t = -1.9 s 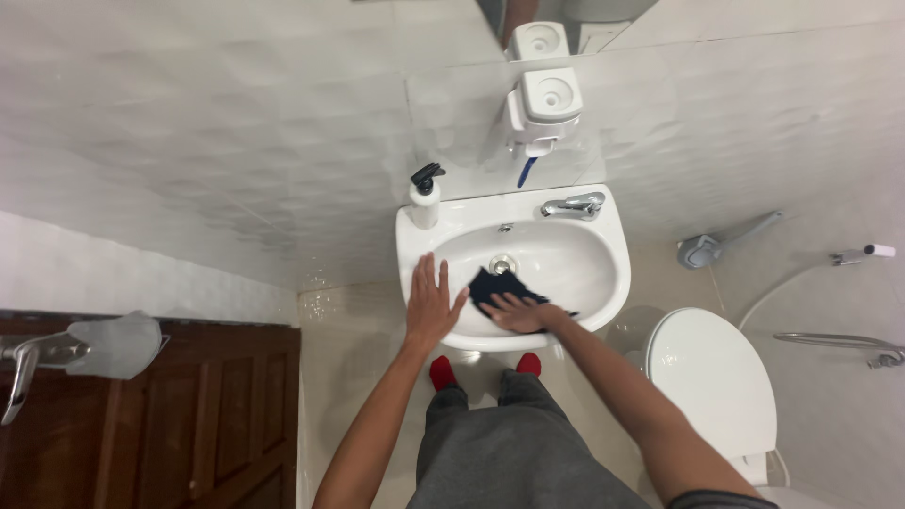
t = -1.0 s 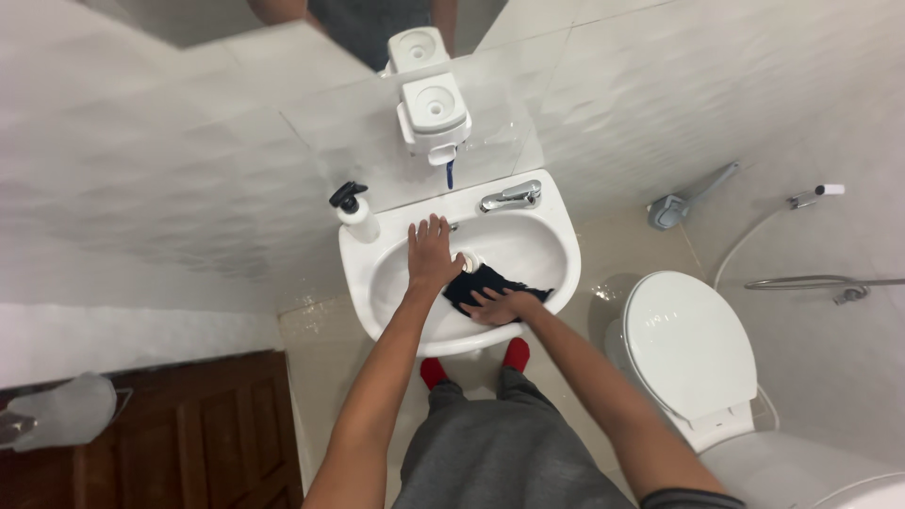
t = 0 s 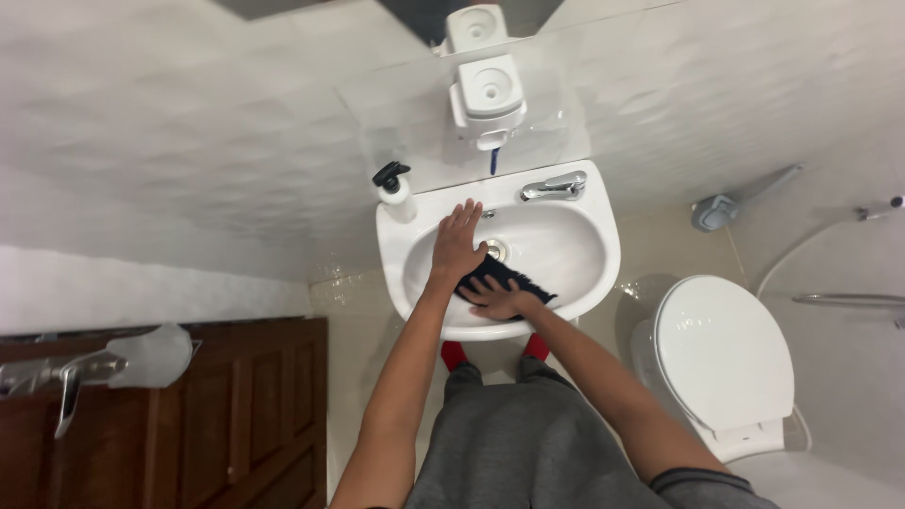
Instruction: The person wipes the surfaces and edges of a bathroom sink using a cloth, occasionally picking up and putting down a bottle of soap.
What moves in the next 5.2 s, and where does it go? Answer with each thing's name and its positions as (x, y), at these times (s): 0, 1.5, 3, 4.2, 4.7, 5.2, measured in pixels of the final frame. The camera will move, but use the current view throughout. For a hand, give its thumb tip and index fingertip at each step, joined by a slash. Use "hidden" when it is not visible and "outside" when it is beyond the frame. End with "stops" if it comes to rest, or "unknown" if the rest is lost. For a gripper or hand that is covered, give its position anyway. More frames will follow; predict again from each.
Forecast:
dark cleaning cloth: (502, 283) (487, 244) (457, 270) (528, 246) (538, 245) (518, 259)
left hand: (484, 244)/(478, 203) (489, 226)/(484, 203) (432, 254)/(409, 230) (443, 251)/(412, 230) (450, 252)/(418, 232) (449, 249)/(420, 229)
right hand: (472, 312)/(463, 290) (490, 231)/(476, 230) (447, 277)/(444, 276) (513, 273)/(512, 268) (522, 263)/(530, 249) (505, 269)/(507, 269)

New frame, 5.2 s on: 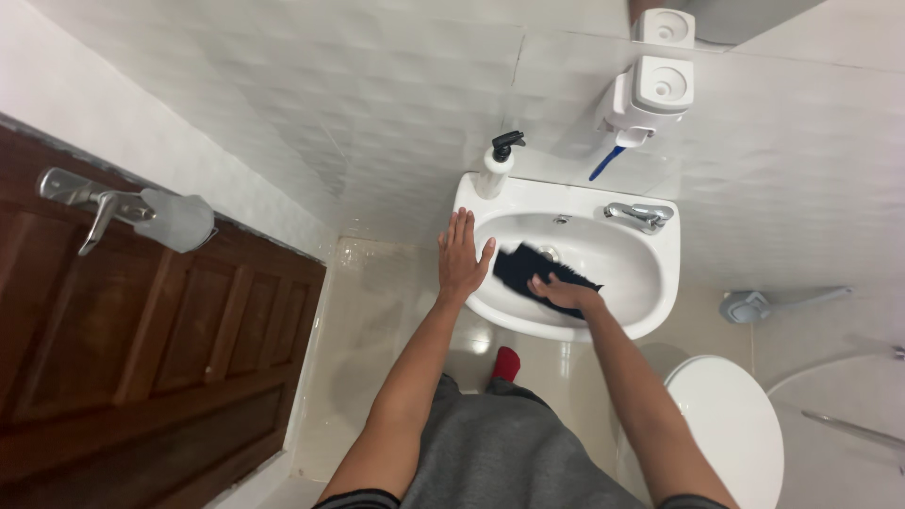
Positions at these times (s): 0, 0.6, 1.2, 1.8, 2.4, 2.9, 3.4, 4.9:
dark cleaning cloth: (542, 277) (552, 282) (545, 299) (524, 257) (555, 255) (556, 242) (528, 245) (497, 302)
left hand: (491, 240)/(469, 214) (476, 242)/(462, 217) (475, 245)/(460, 219) (504, 242)/(489, 209) (507, 245)/(500, 219) (488, 246)/(477, 218) (482, 242)/(464, 214) (472, 237)/(466, 217)
right hand: (529, 282)/(526, 284) (516, 298)/(531, 286) (522, 299)/(540, 306) (511, 270)/(508, 245) (562, 259)/(560, 245) (570, 233)/(566, 229) (532, 239)/(531, 233) (478, 305)/(495, 288)

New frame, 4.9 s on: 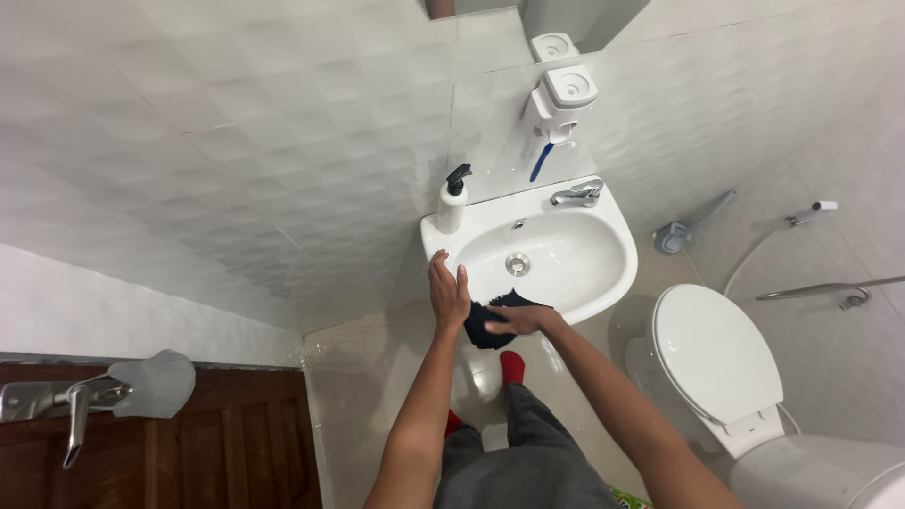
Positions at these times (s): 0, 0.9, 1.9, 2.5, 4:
dark cleaning cloth: (499, 318) (471, 311) (500, 324) (570, 300) (569, 238)
left hand: (462, 268)/(446, 254) (422, 276)/(415, 267) (476, 278)/(467, 266) (570, 327)/(561, 304) (566, 265)/(563, 254)
right hand: (486, 328)/(491, 308) (473, 338)/(473, 305) (507, 346)/(493, 315) (579, 325)/(563, 302) (572, 250)/(595, 221)

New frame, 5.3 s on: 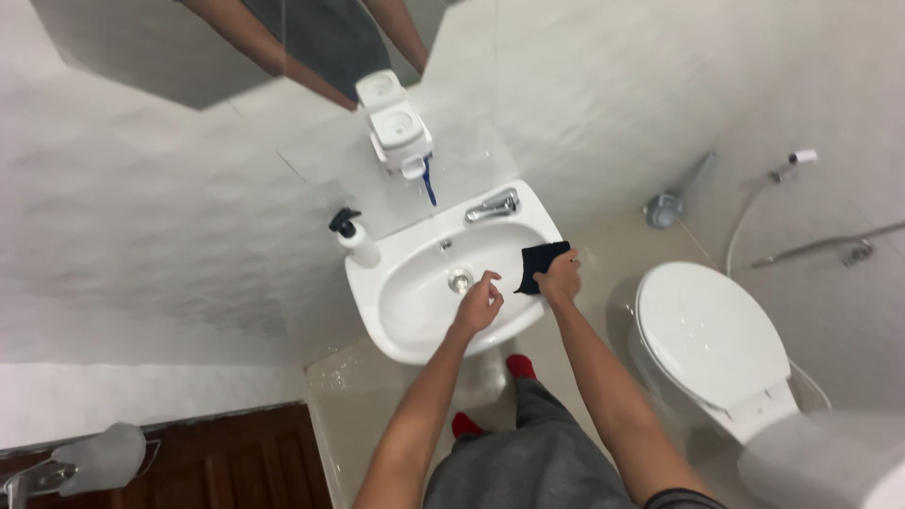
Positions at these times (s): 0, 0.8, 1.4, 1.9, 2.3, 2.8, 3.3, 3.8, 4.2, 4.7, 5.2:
dark cleaning cloth: (542, 264) (536, 237) (547, 258) (546, 264) (528, 245) (523, 233) (534, 245) (545, 263) (523, 246) (515, 237) (545, 266)
left hand: (499, 296)/(498, 279) (535, 266)/(531, 267) (524, 278)/(521, 277) (511, 285)/(507, 285) (510, 265)/(505, 266) (521, 253)/(518, 251) (512, 277)/(510, 276) (517, 279)/(509, 266) (503, 272)/(498, 259) (507, 275)/(505, 264) (514, 288)/(513, 279)
right hand: (537, 276)/(571, 255) (538, 251)/(548, 200) (548, 270)/(568, 252) (544, 275)/(574, 247) (535, 257)/(553, 217) (527, 249)/(537, 198) (538, 254)/(557, 230) (544, 269)/(553, 262) (529, 252)/(542, 213) (523, 251)/(531, 190) (544, 272)/(558, 271)

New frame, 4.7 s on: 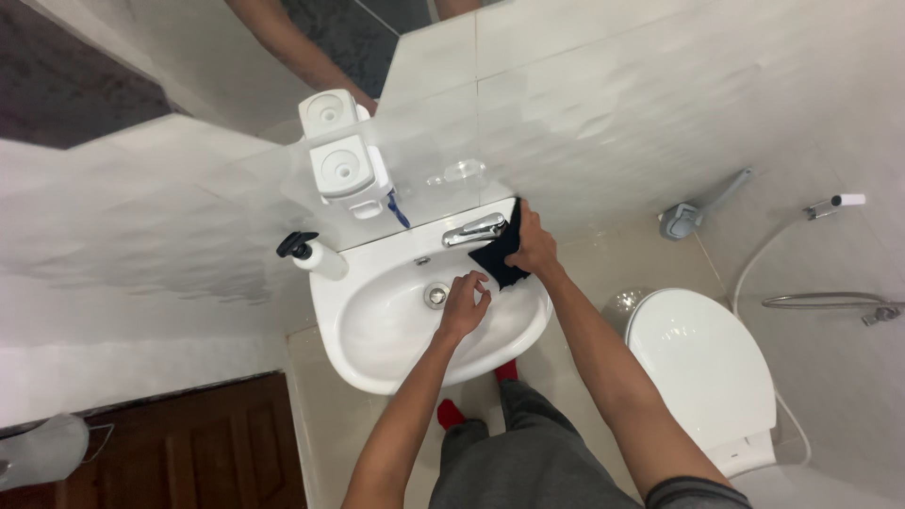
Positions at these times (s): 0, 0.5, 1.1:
dark cleaning cloth: (502, 250) (532, 282) (513, 253)
left hand: (486, 294)/(486, 282) (491, 311)/(492, 301) (497, 286)/(495, 278)
right hand: (509, 266)/(526, 201) (529, 290)/(545, 288) (516, 267)/(542, 221)

